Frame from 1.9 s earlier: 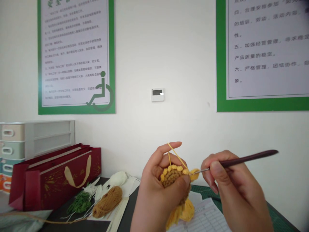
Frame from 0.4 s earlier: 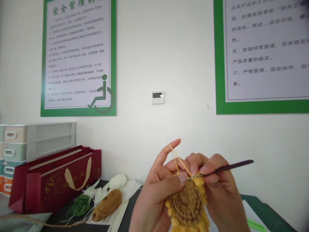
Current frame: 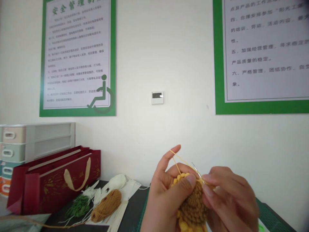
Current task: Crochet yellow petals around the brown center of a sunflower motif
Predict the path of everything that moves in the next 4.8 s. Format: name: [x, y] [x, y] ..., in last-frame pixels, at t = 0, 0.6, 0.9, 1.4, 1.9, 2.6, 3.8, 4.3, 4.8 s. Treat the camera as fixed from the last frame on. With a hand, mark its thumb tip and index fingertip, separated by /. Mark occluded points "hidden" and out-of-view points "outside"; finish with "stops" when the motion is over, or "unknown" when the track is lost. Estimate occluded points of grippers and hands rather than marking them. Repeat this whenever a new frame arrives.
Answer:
crochet hook with dark maroon handle: [222, 170] [227, 170] [214, 167] [205, 171] [206, 171] [215, 160] [215, 154] [218, 163] [219, 165]
crocheted yellow and brown sunflower motif: [191, 202] [187, 209] [186, 210] [183, 200] [187, 201] [187, 193] [193, 189] [190, 190] [194, 196]
left hand: [195, 173]/[182, 146] [196, 188]/[189, 148] [199, 187]/[195, 155] [193, 174]/[181, 146] [192, 174]/[168, 137] [191, 164]/[174, 140] [195, 168]/[182, 146] [191, 174]/[182, 145] [197, 180]/[179, 140]

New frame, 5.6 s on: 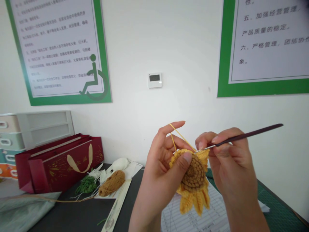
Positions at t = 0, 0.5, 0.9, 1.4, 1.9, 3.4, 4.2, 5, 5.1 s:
crochet hook with dark maroon handle: [237, 138] [258, 152] [250, 142] [235, 143] [234, 138] [239, 135] [242, 136] [239, 150] [229, 152]
crocheted yellow and brown sunflower motif: [192, 175] [191, 174] [192, 170] [190, 168] [199, 177] [202, 181] [203, 182] [201, 177] [202, 176]
left hand: [192, 151]/[183, 124] [192, 151]/[182, 124] [196, 160]/[187, 126] [188, 157]/[193, 132] [192, 160]/[189, 132] [194, 157]/[188, 130] [194, 156]/[183, 129] [189, 148]/[175, 124] [189, 148]/[170, 121]
right hand: [216, 142]/[218, 143] [221, 149]/[219, 151] [214, 147]/[212, 148] [203, 147]/[200, 147] [209, 147]/[205, 149] [219, 143]/[219, 146] [219, 143]/[214, 145] [208, 152]/[212, 152] [206, 152]/[210, 152]

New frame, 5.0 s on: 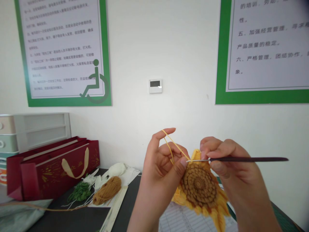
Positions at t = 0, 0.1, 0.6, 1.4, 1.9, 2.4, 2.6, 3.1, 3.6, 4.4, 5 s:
crochet hook with dark maroon handle: [237, 159] [227, 162] [235, 163] [248, 165] [250, 168] [217, 182] [223, 186] [210, 184] [227, 148] [226, 150] [255, 157]
crocheted yellow and brown sunflower motif: [200, 186] [201, 186] [203, 192] [201, 184] [201, 184] [198, 182] [199, 182] [192, 172] [191, 176] [197, 188] [196, 187]
left hand: [188, 156]/[174, 132] [188, 156]/[170, 128] [193, 159]/[168, 123] [184, 153]/[169, 129] [185, 153]/[170, 130] [190, 159]/[167, 131] [196, 159]/[169, 132] [193, 155]/[168, 133] [188, 154]/[172, 132] [194, 159]/[179, 135] [196, 160]/[180, 135]
right hand: [207, 160]/[210, 161] [205, 161]/[208, 161] [206, 161]/[208, 163] [218, 161]/[220, 160] [217, 166]/[218, 165] [202, 170]/[197, 181] [203, 172]/[205, 180] [198, 168]/[195, 176] [212, 151]/[206, 156] [213, 152]/[207, 159] [219, 159]/[213, 166]

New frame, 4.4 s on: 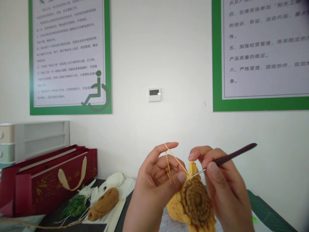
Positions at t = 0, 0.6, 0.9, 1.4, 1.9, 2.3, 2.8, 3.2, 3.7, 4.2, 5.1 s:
crochet hook with dark maroon handle: [222, 160] [248, 169] [222, 161] [233, 174] [222, 167] [212, 165] [210, 161] [236, 184] [213, 162] [215, 164] [207, 163]
crocheted yellow and brown sunflower motif: [195, 201] [194, 199] [196, 202] [184, 196] [182, 196] [177, 195] [176, 195] [174, 193] [178, 198] [180, 204] [175, 187]
left hand: [191, 170]/[177, 145] [194, 171]/[178, 145] [193, 172]/[179, 146] [178, 163]/[173, 144] [197, 173]/[166, 139] [196, 175]/[163, 133] [198, 177]/[162, 133] [197, 178]/[163, 135] [202, 190]/[166, 138] [206, 206]/[181, 143] [191, 170]/[156, 133]
right hand: [211, 163]/[205, 169] [215, 170]/[210, 177] [208, 165]/[203, 174] [198, 170]/[194, 172] [204, 170]/[200, 174] [202, 170]/[197, 174] [204, 162]/[198, 171] [210, 176]/[205, 177] [212, 164]/[205, 178] [214, 162]/[208, 179] [194, 159]/[191, 168]

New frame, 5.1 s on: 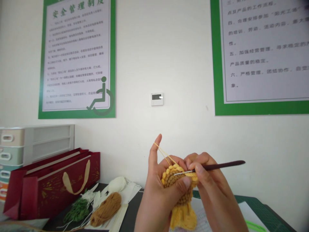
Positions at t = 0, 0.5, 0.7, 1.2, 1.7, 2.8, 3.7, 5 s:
crochet hook with dark maroon handle: [210, 168] [214, 162] [202, 169] [206, 169] [225, 173] [225, 192] [220, 178] [229, 169]
crocheted yellow and brown sunflower motif: [179, 191] [197, 200] [198, 209] [205, 212] [197, 199] [189, 180] [194, 182] [196, 188]
left hand: [194, 174]/[160, 138] [194, 170]/[180, 142] [191, 179]/[186, 151] [196, 190]/[193, 155] [191, 171]/[174, 141] [183, 162]/[162, 143] [191, 171]/[166, 142] [193, 174]/[165, 142]
right hand: [197, 163]/[194, 173] [198, 164]/[197, 173] [191, 172]/[192, 181] [197, 172]/[198, 182] [205, 173]/[203, 174] [197, 172]/[200, 177] [204, 170]/[203, 173] [217, 169]/[210, 175]

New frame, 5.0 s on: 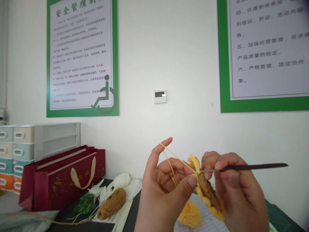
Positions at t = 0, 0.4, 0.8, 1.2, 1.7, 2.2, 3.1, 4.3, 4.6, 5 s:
crochet hook with dark maroon handle: [240, 168] [254, 175] [255, 191] [240, 206] [230, 207] [219, 206] [215, 204] [259, 181] [217, 163] [223, 166]
crocheted yellow and brown sunflower motif: [204, 187] [203, 189] [205, 193] [205, 188] [206, 180] [194, 178] [200, 161] [198, 175] [200, 180] [198, 180]
left hand: [202, 173]/[170, 139] [200, 172]/[170, 140] [199, 173]/[172, 142] [199, 170]/[170, 142] [201, 171]/[168, 142] [182, 159]/[163, 142] [187, 168]/[168, 145] [193, 165]/[170, 144] [196, 167]/[172, 142] [195, 166]/[169, 139]
right hand: [226, 168]/[219, 173] [231, 174]/[222, 177] [228, 184]/[217, 183] [214, 188]/[211, 191] [213, 181]/[213, 188] [202, 179]/[198, 184] [198, 177]/[195, 184] [224, 173]/[220, 174] [215, 159]/[213, 174] [211, 163]/[212, 175]

